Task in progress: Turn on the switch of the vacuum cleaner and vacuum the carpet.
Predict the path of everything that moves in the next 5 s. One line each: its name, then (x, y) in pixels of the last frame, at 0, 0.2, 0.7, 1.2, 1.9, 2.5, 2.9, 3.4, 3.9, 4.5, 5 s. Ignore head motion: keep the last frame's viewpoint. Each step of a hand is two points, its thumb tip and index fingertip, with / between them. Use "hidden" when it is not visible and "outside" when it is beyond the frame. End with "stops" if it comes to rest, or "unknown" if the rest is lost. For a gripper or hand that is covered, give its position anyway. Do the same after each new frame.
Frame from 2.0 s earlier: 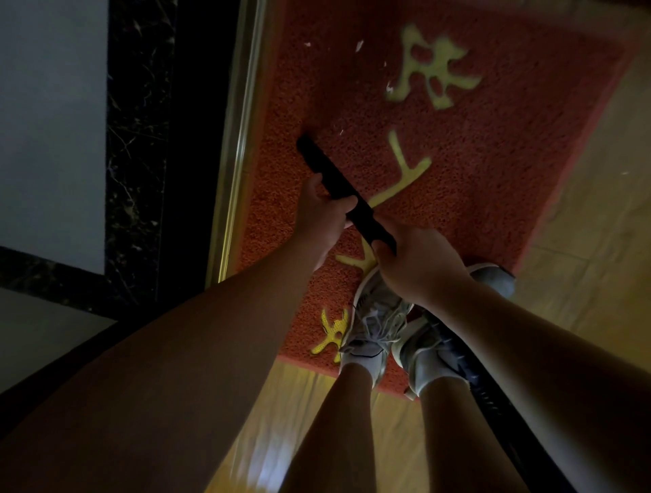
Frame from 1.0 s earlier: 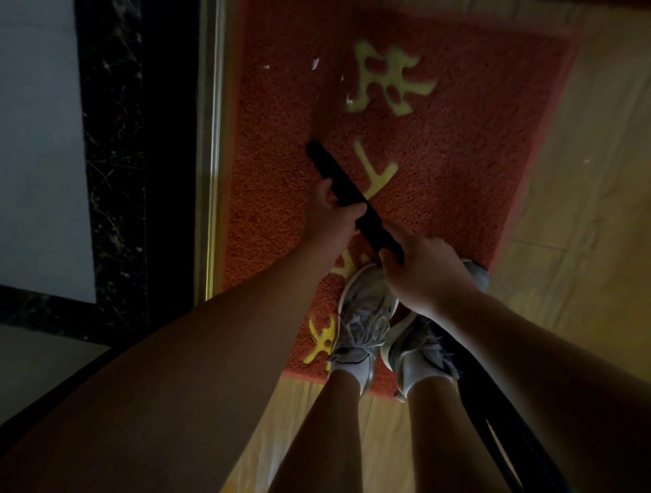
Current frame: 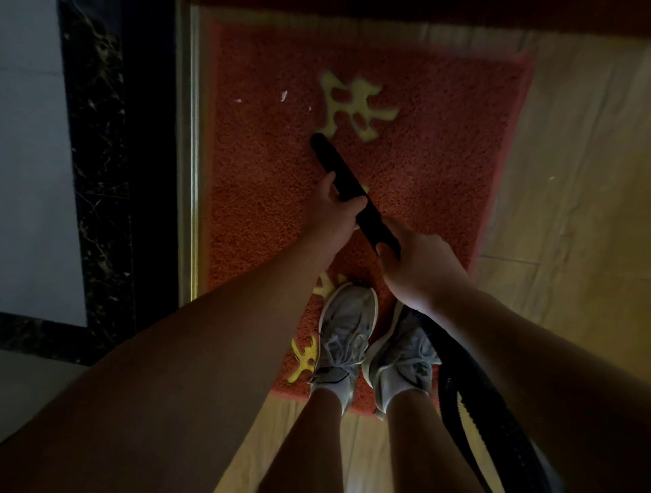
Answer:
black vacuum wand with hose: (368, 219) (376, 209) (381, 194) (371, 194) (370, 176) (357, 183) (340, 188) (327, 202) (322, 184) (314, 169) (292, 166)
left hand: (364, 200)/(335, 174) (371, 192)/(343, 166) (376, 174)/(348, 148) (367, 175)/(340, 151) (366, 160)/(341, 137) (353, 169)/(330, 145) (334, 174)/(312, 155) (325, 184)/(301, 166) (316, 169)/(293, 150) (308, 155)/(286, 134) (285, 153)/(265, 134)
right hand: (381, 240)/(373, 215) (389, 230)/(380, 207) (392, 212)/(382, 186) (382, 209)/(374, 181) (381, 194)/(372, 168) (367, 199)/(357, 170) (347, 205)/(338, 180) (334, 221)/(324, 193) (327, 202)/(318, 172) (319, 187)/(310, 157) (296, 184)/(289, 157)

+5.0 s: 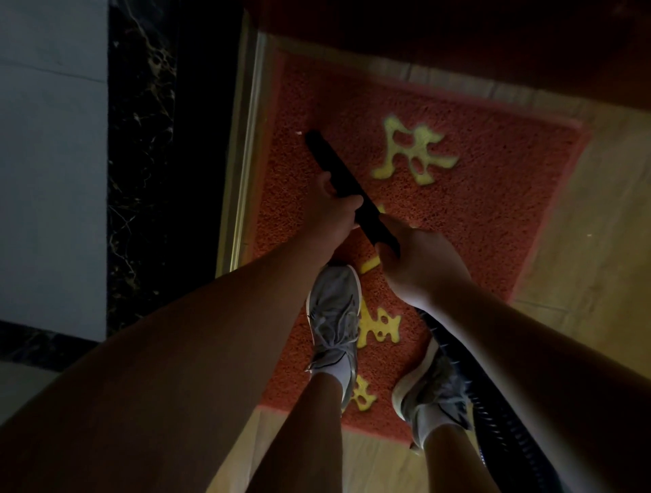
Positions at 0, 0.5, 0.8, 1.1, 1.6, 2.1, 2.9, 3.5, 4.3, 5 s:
black vacuum wand with hose: (367, 215) (350, 216) (355, 218) (376, 217) (413, 225) (447, 241) (451, 253) (475, 276) (470, 331) (515, 453)
left hand: (359, 201)/(333, 175) (340, 199)/(317, 176) (344, 200)/(322, 176) (366, 200)/(342, 175) (405, 207)/(378, 181) (440, 223)/(417, 201) (442, 234)/(414, 209) (468, 251)/(433, 218) (465, 307)/(434, 264) outside
right hand: (380, 240)/(370, 209) (360, 237)/(351, 204) (365, 239)/(356, 206) (388, 241)/(377, 208) (430, 249)/(416, 216) (465, 266)/(452, 237) (472, 277)/(457, 249) (497, 305)/(481, 270) (488, 378)/(488, 347) (512, 455)/(521, 408)

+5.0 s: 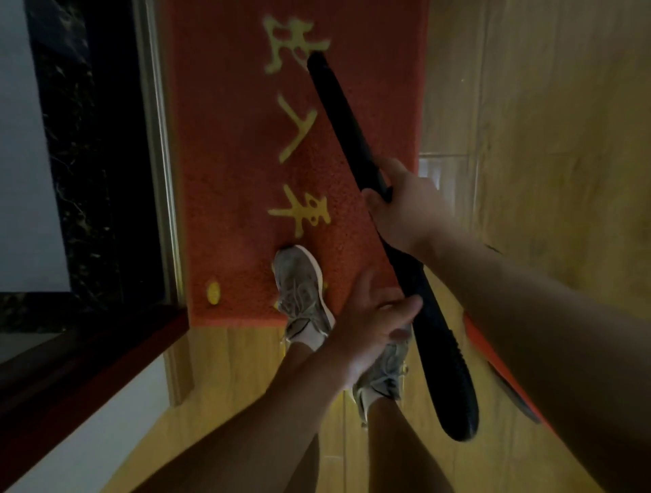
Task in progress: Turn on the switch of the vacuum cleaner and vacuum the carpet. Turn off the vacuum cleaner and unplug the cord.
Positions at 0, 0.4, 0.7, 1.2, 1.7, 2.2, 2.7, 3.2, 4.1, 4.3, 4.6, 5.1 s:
black vacuum wand with hose: (368, 180) (385, 214) (390, 222) (399, 267) (423, 310) (469, 319) (470, 329) (479, 324) (475, 326) (475, 325) (463, 322) (439, 310)
left hand: (422, 301)/(387, 264) (470, 371)/(442, 325) (471, 387)/(451, 345) (469, 436)/(454, 403) (498, 466)/(479, 426) (558, 468)/(536, 434) (574, 458)/(545, 423) (577, 441)/(556, 413) (568, 439)/(551, 410) (568, 441)/(549, 411) (557, 439)/(536, 410) (521, 412)/(510, 395)
right hand: (369, 185)/(372, 152) (388, 221)/(388, 195) (394, 240)/(396, 205) (433, 345)/(433, 318) (510, 442)/(513, 407) (590, 473)/(584, 447) (604, 447)/(610, 421) (604, 422)/(611, 403) (598, 414)/(613, 407) stops

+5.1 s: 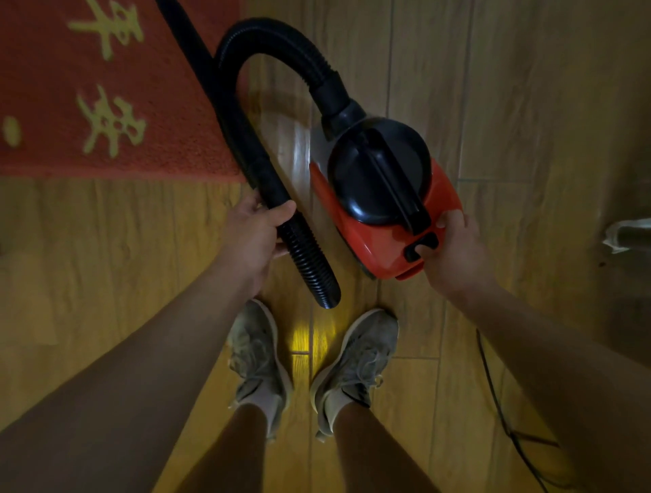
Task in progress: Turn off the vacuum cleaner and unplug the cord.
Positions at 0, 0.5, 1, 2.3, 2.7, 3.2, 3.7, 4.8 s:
black vacuum wand with hose: (221, 100) (218, 117) (220, 116) (186, 79) stops
left hand: (293, 206)/(291, 194) (276, 194)/(278, 191) (281, 187)/(283, 185) (316, 203)/(293, 151) (335, 104)/(320, 12) unknown
right hand: (421, 245)/(435, 225) (420, 246)/(436, 225) (421, 246)/(437, 225) (416, 244)/(431, 221) (576, 186)/(534, 142) unknown

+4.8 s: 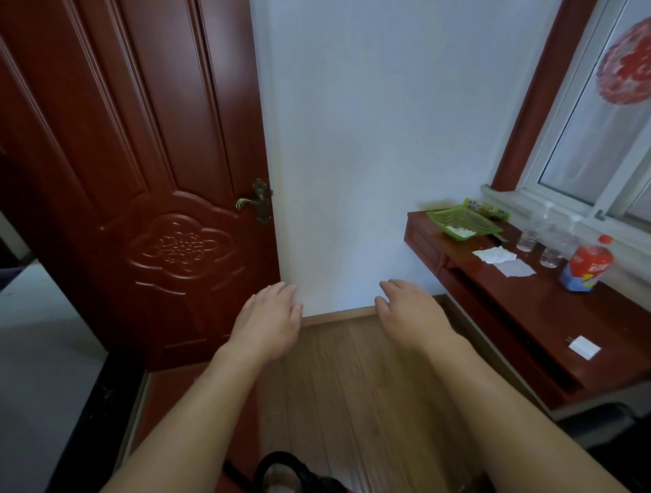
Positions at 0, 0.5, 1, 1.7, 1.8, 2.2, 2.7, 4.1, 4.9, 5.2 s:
left hand: (298, 299)/(294, 282) (336, 296)/(332, 288) (386, 343)/(392, 320) outside outside unknown
right hand: (383, 294)/(387, 295) (420, 303)/(423, 297) (476, 394)/(492, 378) unknown

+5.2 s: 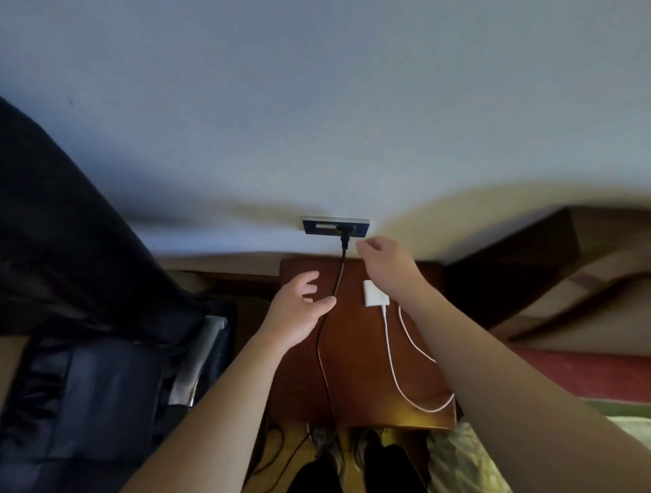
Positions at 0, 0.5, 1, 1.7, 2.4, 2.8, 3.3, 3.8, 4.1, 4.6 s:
black power cord with plug: (345, 234) (346, 233) (345, 232) (345, 232) (346, 232) (346, 237) (357, 274) (357, 275) (361, 253) (351, 221)
left hand: (335, 296)/(319, 270) (317, 245)/(311, 232) (310, 223)/(313, 233) (311, 222)/(313, 232) (311, 222)/(313, 233) (312, 221)/(312, 234) (311, 224)/(310, 235) (310, 261)/(315, 261) (335, 308)/(339, 295) (318, 365)/(333, 356)
right hand: (360, 239)/(357, 244) (345, 232)/(340, 249) (345, 231)/(337, 245) (348, 234)/(338, 241) (349, 234)/(339, 239) (348, 244)/(336, 253) (358, 276)/(347, 284) (357, 278)/(346, 286) (360, 256)/(349, 264) (348, 238)/(329, 260)

